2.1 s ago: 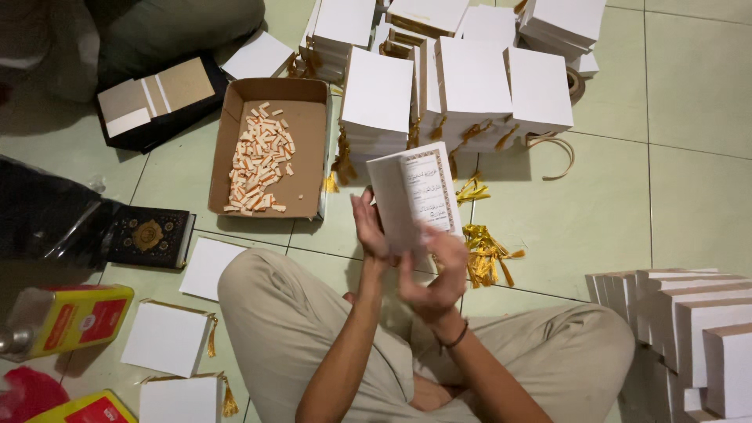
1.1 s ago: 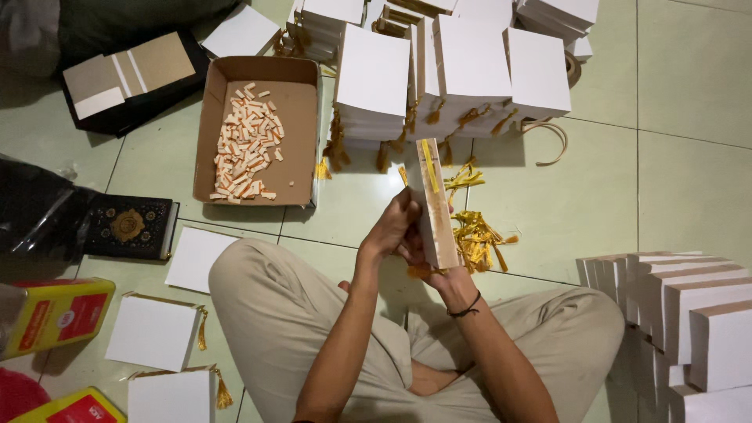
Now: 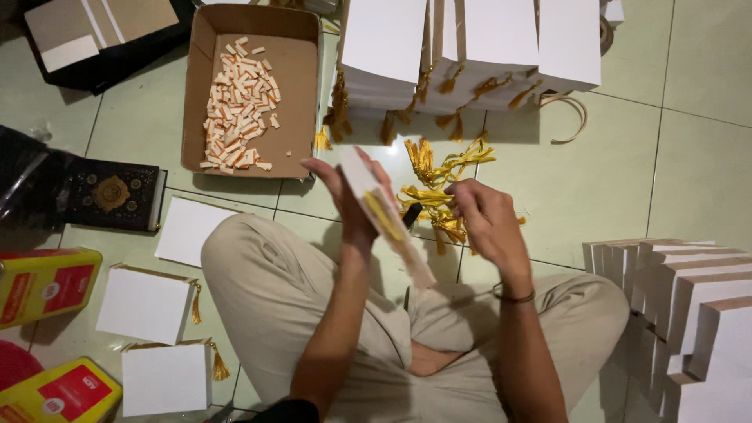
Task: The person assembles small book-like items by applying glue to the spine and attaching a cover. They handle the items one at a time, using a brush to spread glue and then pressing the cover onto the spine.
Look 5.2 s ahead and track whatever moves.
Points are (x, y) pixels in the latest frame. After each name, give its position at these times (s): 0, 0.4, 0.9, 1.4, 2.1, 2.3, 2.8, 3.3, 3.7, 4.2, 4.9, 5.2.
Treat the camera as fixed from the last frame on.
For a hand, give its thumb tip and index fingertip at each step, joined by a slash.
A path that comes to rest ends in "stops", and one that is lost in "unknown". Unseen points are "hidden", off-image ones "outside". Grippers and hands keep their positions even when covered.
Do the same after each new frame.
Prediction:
white book block with gold tassel: (385, 217) (338, 203) (341, 202) (339, 202) (341, 201) (344, 201) (336, 198) (356, 201) (350, 199) (349, 198) (354, 200) (351, 205)
black glue brush: (411, 215) (411, 218) (415, 213) (421, 204) (403, 223) (404, 221) (397, 215) (388, 206) (396, 208) (407, 201) (395, 205) (399, 199)
left hand: (302, 183)/(364, 182) (253, 180)/(317, 172) (254, 172)/(315, 173) (251, 169)/(314, 173) (255, 162)/(312, 170) (268, 160)/(318, 146) (250, 163)/(312, 160) (288, 165)/(318, 136) (267, 154)/(305, 136) (263, 153)/(292, 143) (273, 148)/(329, 148) (294, 173)/(354, 172)
right hand: (457, 196)/(444, 204) (411, 232)/(413, 217) (415, 227)/(414, 215) (428, 220)/(425, 206) (412, 239)/(402, 229) (412, 241)/(405, 231) (407, 239)/(402, 232) (398, 230)/(396, 229) (407, 232)/(404, 225) (420, 219)/(422, 210) (407, 220)/(398, 208) (407, 215)/(409, 197)

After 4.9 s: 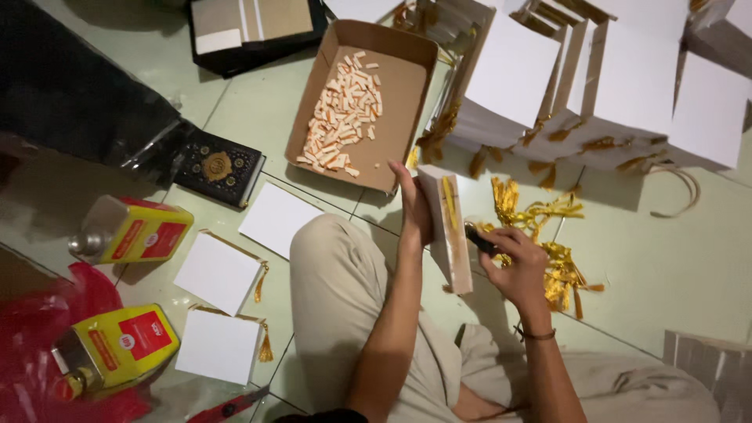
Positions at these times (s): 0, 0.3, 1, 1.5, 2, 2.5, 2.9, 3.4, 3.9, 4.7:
white book block with gold tassel: (447, 227) (430, 228) (449, 230) (459, 235) (458, 234) (457, 231) (455, 229) (453, 225) (453, 230) (445, 224)
black glue brush: (481, 240) (485, 235) (478, 247) (493, 247) (495, 247) (499, 248) (497, 247) (497, 241) (511, 229) (550, 217)
left hand: (390, 162)/(430, 170) (384, 185)/(438, 197) (417, 186)/(454, 206) (431, 180)/(433, 191) (425, 168)/(430, 184) (421, 173)/(439, 189) (416, 173)/(440, 189) (419, 177)/(443, 196) (424, 175)/(439, 195) (405, 178)/(411, 172)
right hand: (486, 257)/(481, 243) (486, 252)/(493, 234) (483, 262)/(478, 250) (496, 265)/(493, 251) (495, 264)/(497, 248) (493, 264)/(499, 247) (484, 260)/(495, 247) (487, 255)/(503, 245) (513, 245)/(528, 239) (560, 239)/(565, 233)

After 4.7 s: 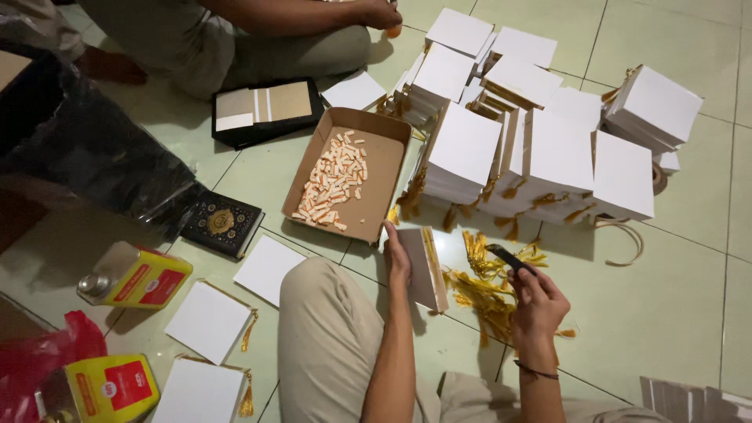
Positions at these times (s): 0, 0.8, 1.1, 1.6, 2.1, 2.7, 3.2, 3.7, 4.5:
white book block with gold tassel: (422, 269) (451, 278) (481, 303) (488, 311) (483, 303) (484, 308) stops
black glue brush: (511, 260) (575, 293) (574, 350) (556, 376) (553, 366) (552, 367) (558, 373) (560, 363) (562, 362)
left hand: (383, 226)/(391, 224) (394, 234)/(439, 214) (414, 248)/(461, 257) (419, 257)/(462, 275) (415, 255)/(452, 264) (417, 255)/(461, 273) (420, 255)/(455, 276) stops
right hand: (522, 278)/(526, 273) (574, 319)/(596, 307) (575, 372)/(610, 360) (552, 393)/(587, 397) (552, 379)/(586, 384) (553, 385)/(588, 383) (555, 391)/(590, 391) (557, 377)/(595, 380) (557, 375)/(597, 381)

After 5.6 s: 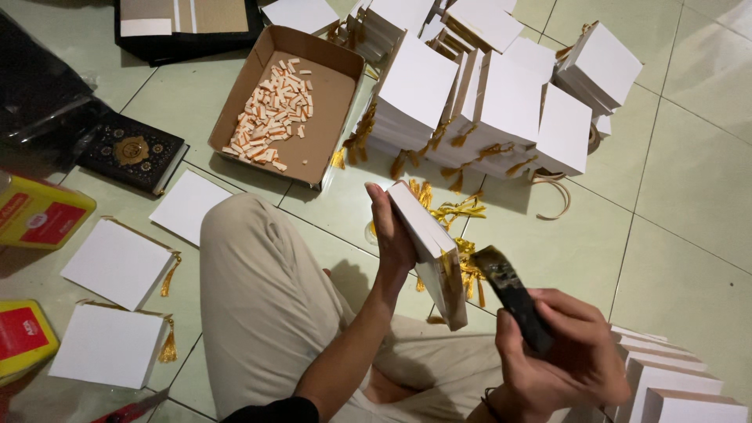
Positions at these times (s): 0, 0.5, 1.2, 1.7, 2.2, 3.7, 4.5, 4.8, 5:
white book block with gold tassel: (428, 253) (430, 253) (432, 252) (430, 251) (425, 249) (408, 293) (416, 298) stops
black glue brush: (513, 298) (506, 300) (498, 303) (505, 299) (497, 297) (482, 378) (423, 373) (400, 382) (399, 385)
left hand: (368, 193)/(403, 217) (371, 194)/(406, 220) (374, 193)/(406, 217) (374, 193)/(403, 216) (370, 192)/(403, 213) (390, 239)/(423, 253) (397, 245)/(435, 264) (402, 247)/(440, 274) (403, 248)/(437, 291)
right hand: (507, 308)/(538, 313) (499, 309)/(533, 315) (493, 312)/(525, 312) (501, 312)/(531, 308) (492, 307)/(526, 304) (498, 403)/(511, 380) (428, 388)/(419, 382) (410, 400)/(395, 394) (418, 390)/(390, 389)

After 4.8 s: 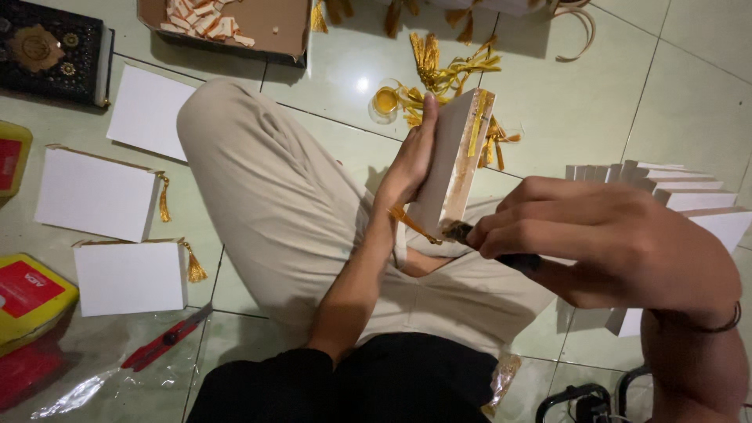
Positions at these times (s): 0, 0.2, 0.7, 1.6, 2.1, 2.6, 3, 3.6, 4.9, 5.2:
white book block with gold tassel: (455, 165) (456, 164) (456, 166) (454, 165) (452, 164) (452, 165) (451, 164) (452, 162) (421, 157) (347, 84)
black glue brush: (491, 244) (486, 249) (489, 237) (474, 237) (480, 236) (473, 237) (491, 235) (476, 224) hidden (434, 123)
left hand: (432, 102)/(469, 133) (434, 104)/(470, 151) (434, 103)/(468, 152) (432, 105)/(467, 150) (428, 105)/(463, 150) (429, 108)/(469, 141) (425, 106)/(457, 117) (426, 104)/(466, 137) (389, 91)/(422, 118) outside/(366, 5)
right hand: (508, 260)/(488, 258) (511, 249)/(477, 255) (515, 237)/(485, 241) (496, 243)/(472, 248) (499, 252)/(479, 246) (494, 243)/(474, 243) (503, 254)/(491, 238) (494, 230)/(478, 225) unknown

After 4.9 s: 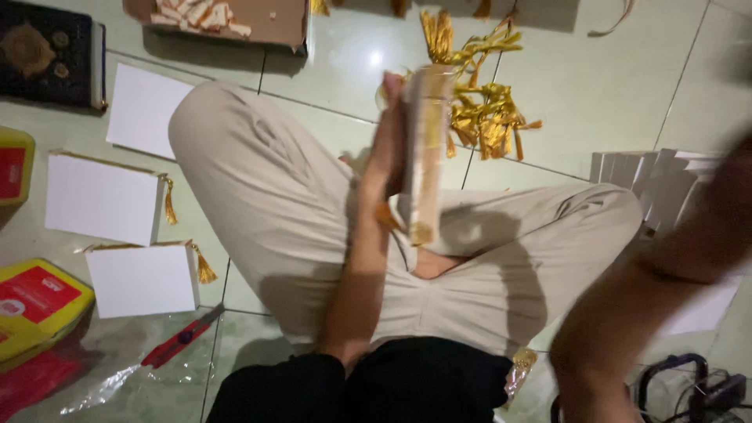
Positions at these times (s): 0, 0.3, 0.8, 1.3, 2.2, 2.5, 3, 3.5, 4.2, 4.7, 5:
white book block with gold tassel: (425, 155) (339, 80) (388, 58) (381, 58) (329, 37) (289, 27) (332, 48) (351, 64) (419, 97) (417, 105) (417, 103)
small white and orange headband strip: hidden hidden hidden hidden hidden outside outside (469, 3) (518, 139) (427, 95) (436, 75)
left hand: (387, 86)/(427, 110) outside outside (333, 4)/outside outside outside outside outside outside/(402, 13) outside/(390, 39) outside/(390, 38)

